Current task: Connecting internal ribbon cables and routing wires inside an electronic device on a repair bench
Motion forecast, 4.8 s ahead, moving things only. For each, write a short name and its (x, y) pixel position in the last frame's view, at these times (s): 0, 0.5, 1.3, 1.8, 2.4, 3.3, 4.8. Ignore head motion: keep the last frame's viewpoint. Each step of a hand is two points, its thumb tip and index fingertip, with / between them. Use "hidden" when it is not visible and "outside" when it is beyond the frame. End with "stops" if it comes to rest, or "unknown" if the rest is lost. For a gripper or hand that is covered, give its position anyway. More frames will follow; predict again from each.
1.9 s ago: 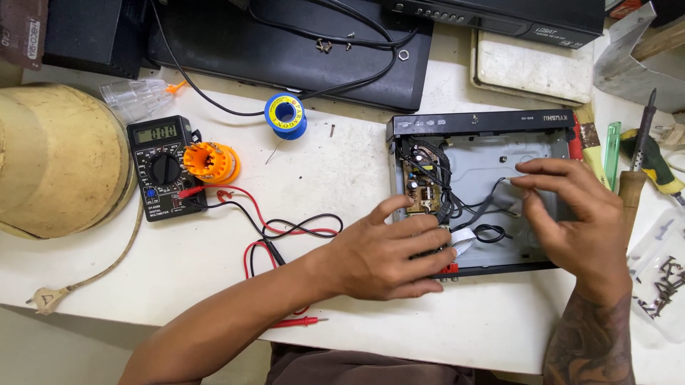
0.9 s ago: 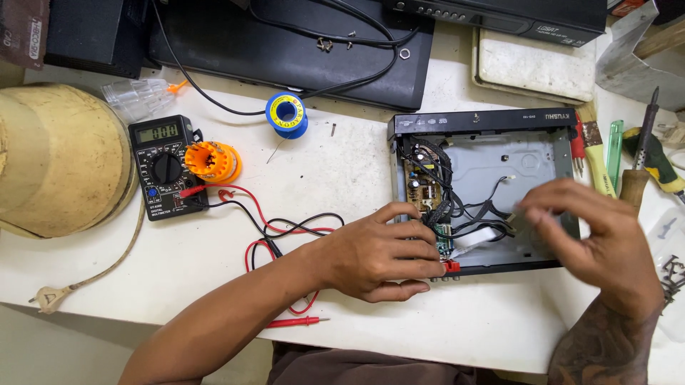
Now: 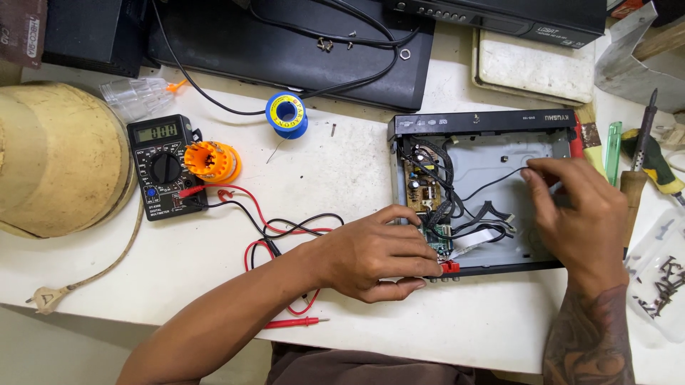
thin black wire with white connector: (495, 183) (511, 182) (506, 205) hidden hidden hidden hidden
left hand: (425, 284)/(439, 274) (424, 279)/(437, 272) (410, 217)/(428, 202) (395, 175)/(427, 160) (404, 181)/(438, 144) (392, 176)/(416, 165) (406, 184)/(431, 161)
right hand: (528, 171)/(531, 164) (560, 168)/(573, 170) (511, 164)/(508, 147) (456, 167)/(448, 138) (467, 197)/(440, 179) (457, 205)/(443, 178) (465, 179)/(469, 189)

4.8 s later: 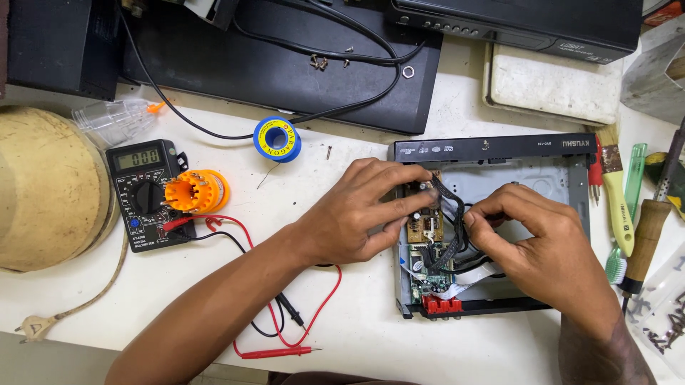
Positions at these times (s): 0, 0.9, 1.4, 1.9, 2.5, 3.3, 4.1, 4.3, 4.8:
open black DVD player chassis: (492, 225) (495, 225) (488, 230) (481, 230) stops
left hand: (406, 218)/(433, 198) (412, 223)/(401, 201) (391, 217)/(402, 180) (384, 211)/(397, 174) (388, 199)/(413, 177) (384, 206)/(403, 179) (380, 203)/(402, 177) (378, 198)/(407, 176) (386, 238)/(404, 230)
right hand: (471, 217)/(475, 227) (460, 243)/(460, 230) (460, 251)/(457, 230) (450, 245)/(447, 200) (446, 234)/(448, 209) (461, 232)/(448, 198) (455, 234)/(446, 200) (457, 232)/(446, 194) (480, 218)/(469, 182)

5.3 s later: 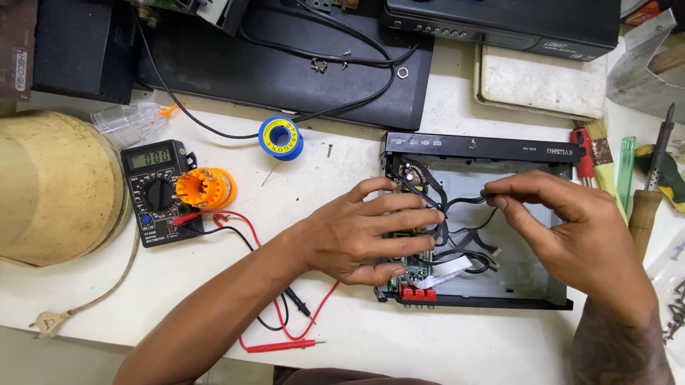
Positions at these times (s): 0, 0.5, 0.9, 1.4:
flat black cable with white connector: (463, 200) (452, 188) stops
black wire bundle: (463, 253) (463, 253) (463, 253) (469, 241)
right hand: (499, 202)/(489, 190) (486, 217)/(478, 168) (470, 279)/(453, 220) (491, 259)/(476, 221)

